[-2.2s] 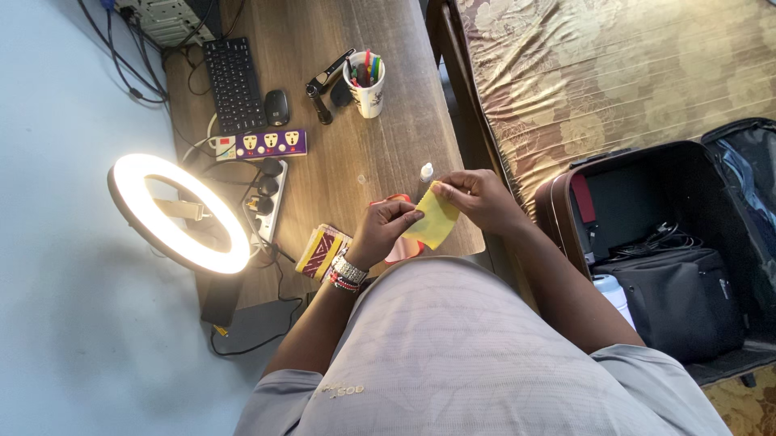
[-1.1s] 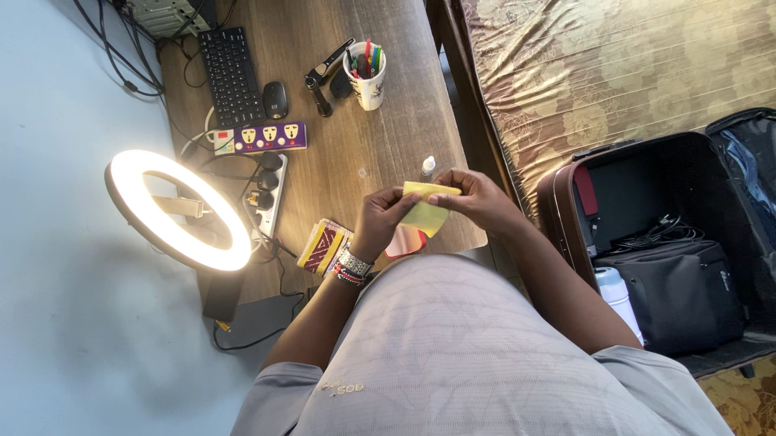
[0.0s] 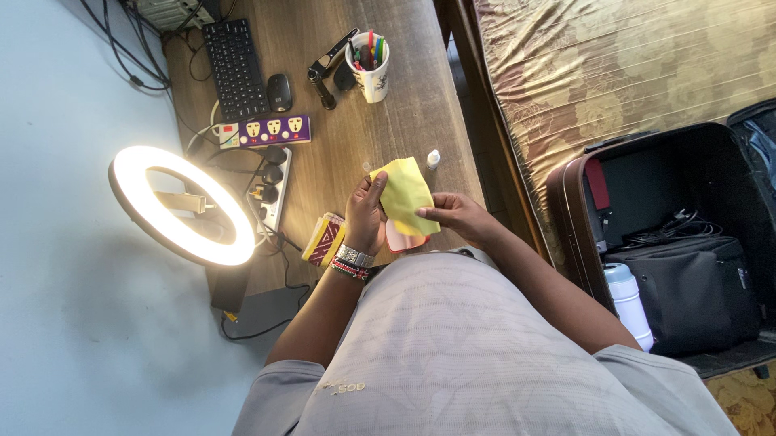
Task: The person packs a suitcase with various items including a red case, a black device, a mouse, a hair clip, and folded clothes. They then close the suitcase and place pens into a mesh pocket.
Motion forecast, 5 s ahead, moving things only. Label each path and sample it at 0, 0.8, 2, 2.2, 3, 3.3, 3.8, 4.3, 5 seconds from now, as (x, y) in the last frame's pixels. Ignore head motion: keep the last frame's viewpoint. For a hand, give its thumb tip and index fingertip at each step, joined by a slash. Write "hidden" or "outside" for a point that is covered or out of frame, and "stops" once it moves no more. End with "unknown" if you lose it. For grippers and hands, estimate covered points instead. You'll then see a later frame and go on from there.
yellow cleaning cloth: (405, 196) (431, 205) (418, 196) (418, 201) (413, 246) (410, 235) (404, 235) (398, 244) (399, 239)
left hand: (379, 176)/(391, 174) (415, 214)/(423, 176) (390, 187)/(404, 169) (407, 201)/(413, 185) (395, 244)/(406, 246) (377, 234)/(382, 226) (404, 244)/(399, 218) (394, 237)/(401, 224) (399, 235)/(396, 216)
right hand: (420, 211)/(413, 212) (442, 187)/(431, 182) (432, 187)/(429, 161) (428, 194)/(422, 169) (422, 233)/(416, 232) (423, 228)/(420, 227) (414, 238)/(406, 233) (409, 237)/(406, 244) (406, 230)/(412, 228)

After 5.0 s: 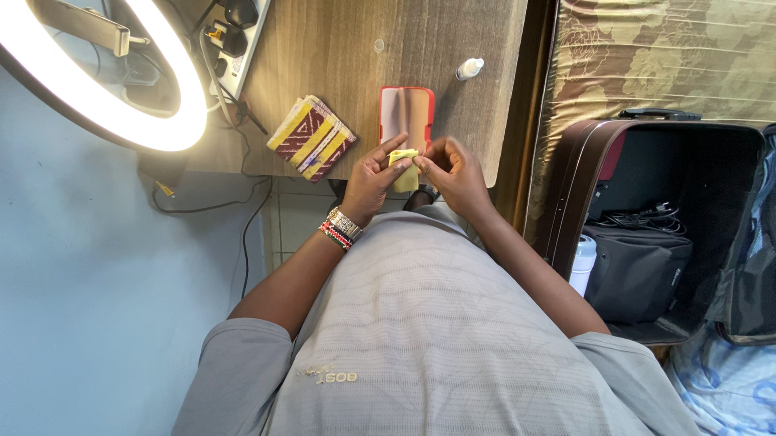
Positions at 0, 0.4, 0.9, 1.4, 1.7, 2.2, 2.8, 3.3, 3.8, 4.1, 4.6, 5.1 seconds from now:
yellow cleaning cloth: (404, 166) (413, 182) (419, 175) (464, 147) (459, 162) (427, 145) (421, 149) (415, 141) (416, 135) (421, 125) (407, 132) (407, 132)
red glasses case: (406, 121) (406, 121) (406, 121) (406, 121) (408, 131) (406, 143) (410, 144) (408, 145) (407, 148) stops
left hand: (406, 162)/(407, 134) (421, 180)/(409, 132) (417, 185)/(423, 186) (376, 154)/(374, 149) (390, 150)/(380, 141) (382, 156)/(372, 143) (394, 162)/(383, 137) (404, 161)/(392, 140) (406, 167)/(390, 145) (408, 169)/(393, 145) (406, 171)/(390, 146) (396, 172)/(384, 152)
right hand: (418, 159)/(424, 158) (416, 174)/(418, 172) (423, 167)/(419, 160) (480, 128)/(475, 129) (473, 152)/(467, 144) (444, 139)/(440, 134) (429, 140)/(431, 135) (423, 131)/(426, 124) (425, 123)/(428, 117) (417, 161)/(416, 138) (464, 99)/(491, 67) (437, 87)/(456, 73)

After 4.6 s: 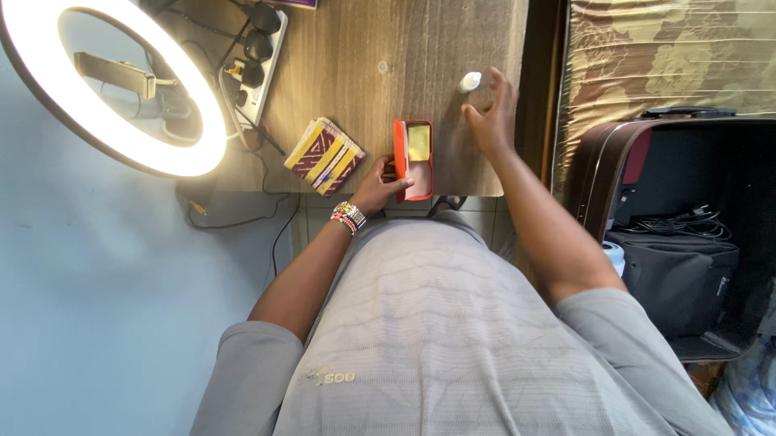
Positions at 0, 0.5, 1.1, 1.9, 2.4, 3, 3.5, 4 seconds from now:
small white spray bottle: (469, 81) (469, 81) (469, 81) (273, 99) (316, 110) (406, 132) (420, 147) (416, 173)
small clear bottle cap: (382, 68) (382, 68) (382, 68) (373, 82) (368, 91) (421, 131) (439, 143) hidden
left hand: (411, 182)/(397, 159) (401, 183)/(391, 165) (320, 105)/(298, 85) (286, 126)/(269, 98) (302, 121)/(297, 105) (394, 141)/(398, 119) (416, 169)/(408, 138) (388, 169)/(374, 147)
right hand: (465, 110)/(490, 77) (436, 100)/(454, 85) (388, 115)/(395, 107) (337, 70)/(324, 48) (360, 94)/(358, 81) (419, 131)/(417, 122) (429, 151)/(427, 140) (419, 163)/(417, 143)

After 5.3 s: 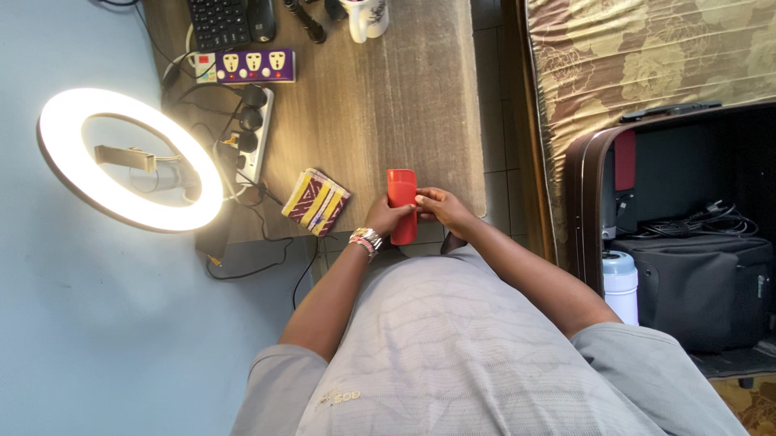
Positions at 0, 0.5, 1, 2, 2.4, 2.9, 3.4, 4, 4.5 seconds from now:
red glasses case: (401, 206) (433, 202) (466, 210) (601, 209) (641, 220) (649, 219) (689, 201) (651, 193) (647, 165)
left hand: (413, 205)/(401, 197) (444, 212)/(445, 197) (474, 223)/(484, 207) (623, 194)/(605, 173) (645, 188)/(636, 187) (639, 181)/(630, 184) (661, 173)/(664, 167) (638, 193)/(623, 166) (597, 194)/(586, 188)
right hand: (420, 196)/(414, 193) (447, 192)/(443, 186) (475, 243)/(464, 248) (621, 224)/(592, 213) (661, 220)/(636, 206) (699, 218)/(654, 217) (711, 222)/(699, 200) (680, 208)/(669, 201) (662, 177)/(663, 171)

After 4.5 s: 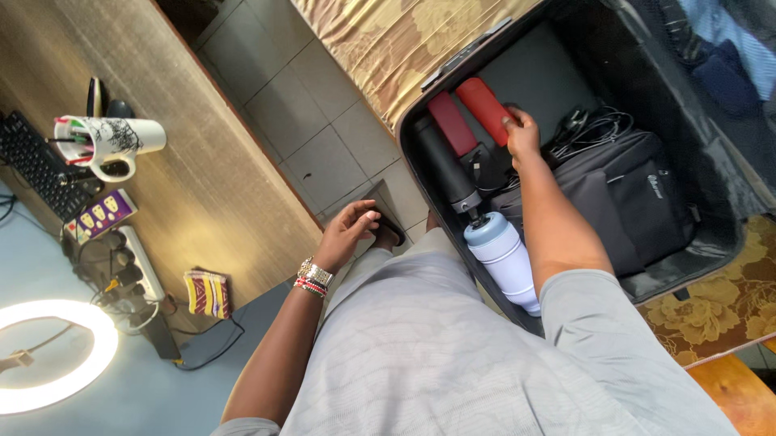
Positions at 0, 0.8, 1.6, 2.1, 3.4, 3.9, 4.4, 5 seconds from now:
red glasses case: (486, 110) (473, 104) (545, 65) (558, 47) (556, 53) stops
black flashlight: (75, 177) (75, 177) (75, 177) (75, 177) (75, 177) (75, 177) (67, 177) (130, 202)
left hand: (370, 214)/(374, 203) (380, 214)/(385, 206) (391, 212)/(394, 205) (399, 213)/(404, 207) (316, 220)/(293, 198) (257, 216)/(255, 198) (82, 177)/(32, 176) (109, 202)/(105, 204)
right hand: (503, 116)/(507, 107) (476, 129)/(492, 102) (549, 99)/(568, 66) (568, 77)/(583, 54) (445, 144)/(443, 119) (262, 260)/(253, 251) (221, 294)/(221, 285) (246, 305)/(249, 291)

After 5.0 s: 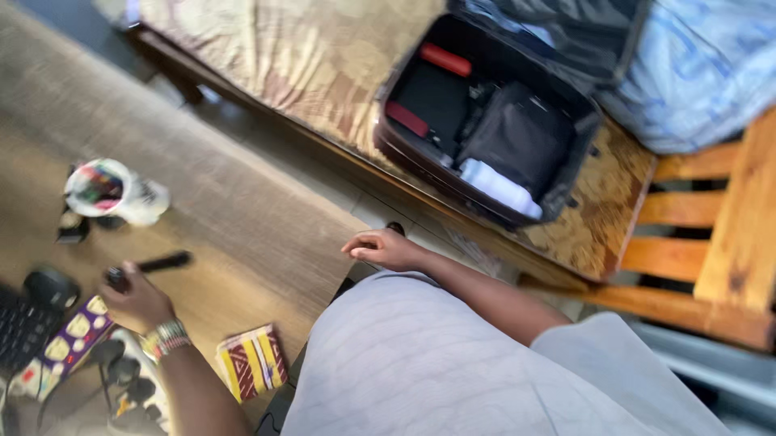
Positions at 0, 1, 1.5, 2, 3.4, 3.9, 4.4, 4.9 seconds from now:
black flashlight: (152, 265) (423, 182) (471, 87) (483, 67) (440, 75) (435, 70) stops
left hand: (129, 267)/(121, 274) (404, 177)/(403, 172) (453, 138)/(446, 136) (450, 133)/(444, 135) (444, 140)/(439, 142) (452, 153)/(446, 153) (456, 153)/(451, 153) (458, 150)/(452, 151)
right hand: (353, 253)/(344, 251) (439, 183)/(423, 186) (486, 98)/(482, 89) (494, 71)/(490, 65) (443, 91)/(441, 82) (437, 83)/(437, 72) (447, 86)/(447, 85) (448, 86)/(445, 88)

